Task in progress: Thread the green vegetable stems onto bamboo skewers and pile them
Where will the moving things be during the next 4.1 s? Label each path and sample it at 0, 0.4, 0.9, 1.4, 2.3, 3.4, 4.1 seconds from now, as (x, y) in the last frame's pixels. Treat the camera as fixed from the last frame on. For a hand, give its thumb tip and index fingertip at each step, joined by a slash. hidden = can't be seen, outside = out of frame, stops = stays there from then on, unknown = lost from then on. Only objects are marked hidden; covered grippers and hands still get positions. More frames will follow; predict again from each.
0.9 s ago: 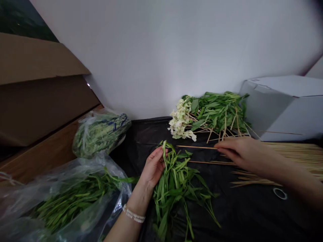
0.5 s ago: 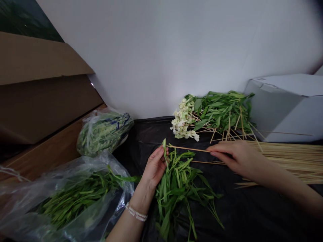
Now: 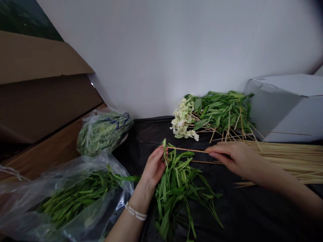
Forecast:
bamboo skewer: (201, 151) (198, 153) (193, 157) (197, 149) (216, 126) (201, 155) (201, 155)
thick leafy green stem: (165, 152) (164, 152) (168, 153) (191, 151) (210, 130) (195, 156) (195, 156)
leafy green stem: hidden hidden hidden hidden (178, 155) (169, 151) (168, 151)
left hand: (165, 149)/(164, 146) (165, 150)/(164, 147) (169, 155)/(168, 150) (179, 157)/(182, 155) (182, 161)/(182, 159) (171, 152)/(168, 148) (168, 150)/(168, 145)
right hand: (211, 152)/(205, 155) (209, 154)/(204, 158) (199, 160)/(192, 162) (205, 153)/(197, 156) (230, 137)/(222, 137) (206, 158)/(203, 165) (206, 158)/(200, 163)

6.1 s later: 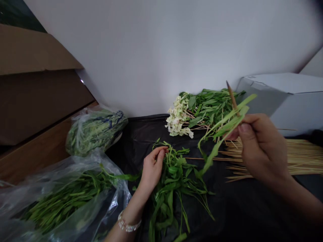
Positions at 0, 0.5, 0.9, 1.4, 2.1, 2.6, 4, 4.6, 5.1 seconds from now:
bamboo skewer: (236, 111) (209, 128) (193, 148) (192, 152) (192, 152) (191, 154) (194, 149) (192, 150) (191, 151)
thick leafy green stem: (227, 131) (208, 138) (190, 150) (188, 154) (188, 154) (186, 156) (191, 155) (188, 155) (187, 156)
leafy green stem: (225, 120) (201, 131) (182, 148) (181, 152) (181, 152) (179, 154) (184, 153) (182, 152) (181, 153)
thin leafy green stem: (168, 151) (167, 150) (162, 152) (162, 153) (162, 153) (162, 154) (180, 155) (178, 154) (177, 156)
left hand: (167, 151)/(169, 149) (169, 155)/(167, 145) (165, 149)/(166, 145) (165, 149)/(164, 146) (164, 149)/(164, 146) (166, 150)/(165, 148) stops
right hand: (238, 125)/(232, 129) (219, 137)/(211, 138) (201, 150)/(194, 152) (199, 154)/(192, 155) (201, 155)/(193, 157) (200, 158)/(191, 159) (203, 151)/(196, 154) (202, 153)/(193, 155) (200, 155)/(192, 157)

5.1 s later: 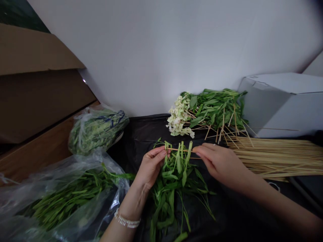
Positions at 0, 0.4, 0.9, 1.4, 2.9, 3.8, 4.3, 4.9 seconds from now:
bamboo skewer: (192, 151) (191, 154) (206, 133) (220, 124) (190, 152) (190, 152) (189, 154) (191, 150)
thick leafy green stem: (188, 155) (187, 156) (200, 143) (222, 139) (186, 156) (186, 156) (184, 158) (186, 155)
leafy green stem: (182, 153) (180, 153) (193, 137) (214, 132) (180, 152) (180, 152) (178, 153) (180, 149)
thin leafy green stem: (178, 155) (177, 157) (188, 138) (206, 133) (177, 155) (177, 156) (176, 157) (177, 153)
thin leafy green stem: (166, 154) (168, 157) (182, 140) (199, 137) (174, 155) (174, 156) (174, 155) (174, 153)
leafy green stem: hidden hidden hidden (156, 161) (159, 152) (161, 151) (162, 152) (171, 150)
left hand: (169, 152)/(167, 148) (172, 156)/(170, 152) (160, 145)/(164, 147) (154, 155)/(157, 152) (161, 147)/(161, 145) (161, 146)/(159, 147) (165, 151)/(163, 150) (161, 146)/(167, 149)
right hand: (201, 155)/(193, 156) (198, 157)/(190, 158) (213, 141)/(205, 141) (227, 133)/(219, 135) (199, 157)/(191, 156) (199, 158)/(190, 156) (198, 159)/(188, 157) (200, 155)/(191, 154)

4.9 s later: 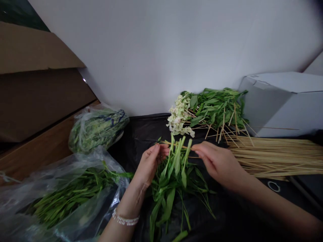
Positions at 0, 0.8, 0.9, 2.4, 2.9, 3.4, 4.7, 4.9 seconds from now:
bamboo skewer: (192, 149) (232, 120) (229, 121) (222, 123) (221, 125) (215, 128) (189, 153) (188, 153)
thick leafy green stem: (187, 154) (233, 138) (229, 137) (223, 137) (222, 137) (217, 137) (185, 155) (184, 156)
leafy green stem: (180, 148) (224, 128) (221, 127) (215, 128) (214, 129) (209, 131) (178, 154) (178, 154)
thin leafy green stem: (177, 152) (218, 129) (216, 130) (210, 130) (209, 131) (205, 132) (176, 157) (176, 157)
thin leafy green stem: (174, 152) (213, 132) (210, 133) (206, 132) (204, 134) (200, 134) hidden hidden
leafy green stem: (171, 149) (221, 117) (219, 118) (210, 120) (208, 123) (203, 125) (171, 150) (171, 151)
small green sprig: hidden hidden hidden hidden (161, 161) (162, 144) (159, 149) (159, 150)
left hand: (161, 144)/(167, 147) (152, 165)/(148, 167) (149, 174)/(148, 173) (161, 152)/(162, 155) (158, 166)/(159, 165) (152, 144)/(151, 143) (156, 144)/(155, 137) (158, 145)/(157, 140)
right hand: (200, 153)/(192, 153) (233, 129)/(224, 133) (231, 130)/(222, 135) (227, 132)/(218, 135) (225, 133)/(218, 136) (222, 135)/(215, 137) (198, 156)/(189, 157) (197, 158)/(188, 157)

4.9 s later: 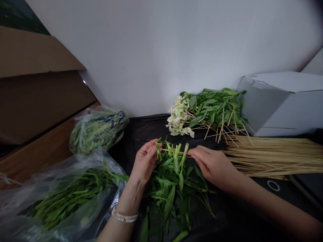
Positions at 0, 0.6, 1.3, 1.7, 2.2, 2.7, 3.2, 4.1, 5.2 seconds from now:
bamboo skewer: (188, 153) (187, 154) (188, 154) (186, 155) (184, 156) (178, 144) (172, 134) (226, 112) (226, 112)
bamboo skewer: (211, 158) (211, 158) (211, 158) (211, 158) (211, 158) (211, 158) (211, 158) (211, 158) (193, 148)
thick leafy green stem: (184, 157) (183, 157) (184, 157) (183, 158) (181, 159) (161, 144) (144, 136) hidden hidden
leafy green stem: (177, 155) (177, 156) (177, 155) (176, 155) (175, 157) (156, 140) (139, 134) hidden hidden
thin leafy green stem: (175, 157) (175, 158) (175, 157) (174, 158) (173, 159) (154, 142) (137, 136) hidden hidden
thin leafy green stem: hidden hidden hidden hidden hidden (152, 142) (136, 137) hidden hidden
leafy green stem: (170, 151) (170, 152) (170, 151) (170, 152) (170, 153) (151, 136) (135, 132) hidden hidden
small green sprig: (158, 151) (159, 152) (161, 149) (163, 150) (167, 152) (149, 140) (132, 135) hidden hidden
leafy green stem: hidden hidden hidden hidden hidden hidden hidden (173, 155) (164, 150)
left hand: (158, 146)/(157, 141) (158, 147)/(157, 142) (161, 150)/(159, 147) (163, 151)/(160, 149) (167, 154)/(166, 153) (165, 152)/(166, 150) (149, 143)/(146, 146) (171, 153)/(171, 152) (164, 154)/(160, 152)
right hand: (196, 158)/(188, 157) (196, 158)/(188, 158) (196, 158)/(187, 158) (197, 160)/(187, 158) (195, 160)/(185, 158) (195, 154)/(186, 151) (206, 143)/(200, 146) (224, 125)/(222, 115) (197, 150)/(195, 152)

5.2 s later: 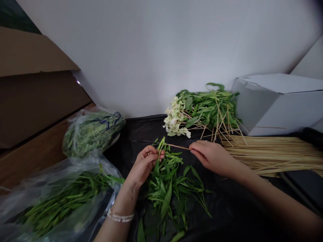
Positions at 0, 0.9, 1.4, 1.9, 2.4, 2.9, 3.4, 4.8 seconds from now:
bamboo skewer: (188, 149) (185, 150) (185, 150) (185, 151) (184, 153) (181, 157) (211, 128) (187, 147)
leafy green stem: (160, 151) (160, 150) (160, 150) (158, 150) (161, 152) (167, 157) (217, 148) (175, 159)
leafy green stem: hidden hidden hidden hidden hidden hidden (161, 158) (152, 153)
left hand: (160, 155)/(156, 154) (163, 152)/(161, 147) (161, 150)/(161, 146) (161, 150)/(159, 147) (163, 152)/(161, 149) (169, 157)/(167, 154) (162, 155)/(163, 155) (153, 146)/(152, 141)
right hand: (193, 151)/(191, 153) (191, 154)/(186, 151) (190, 154)/(185, 152) (190, 154)/(185, 152) (189, 155)/(184, 153) (187, 160)/(181, 158) (214, 133)/(207, 135) (194, 151)/(188, 151)

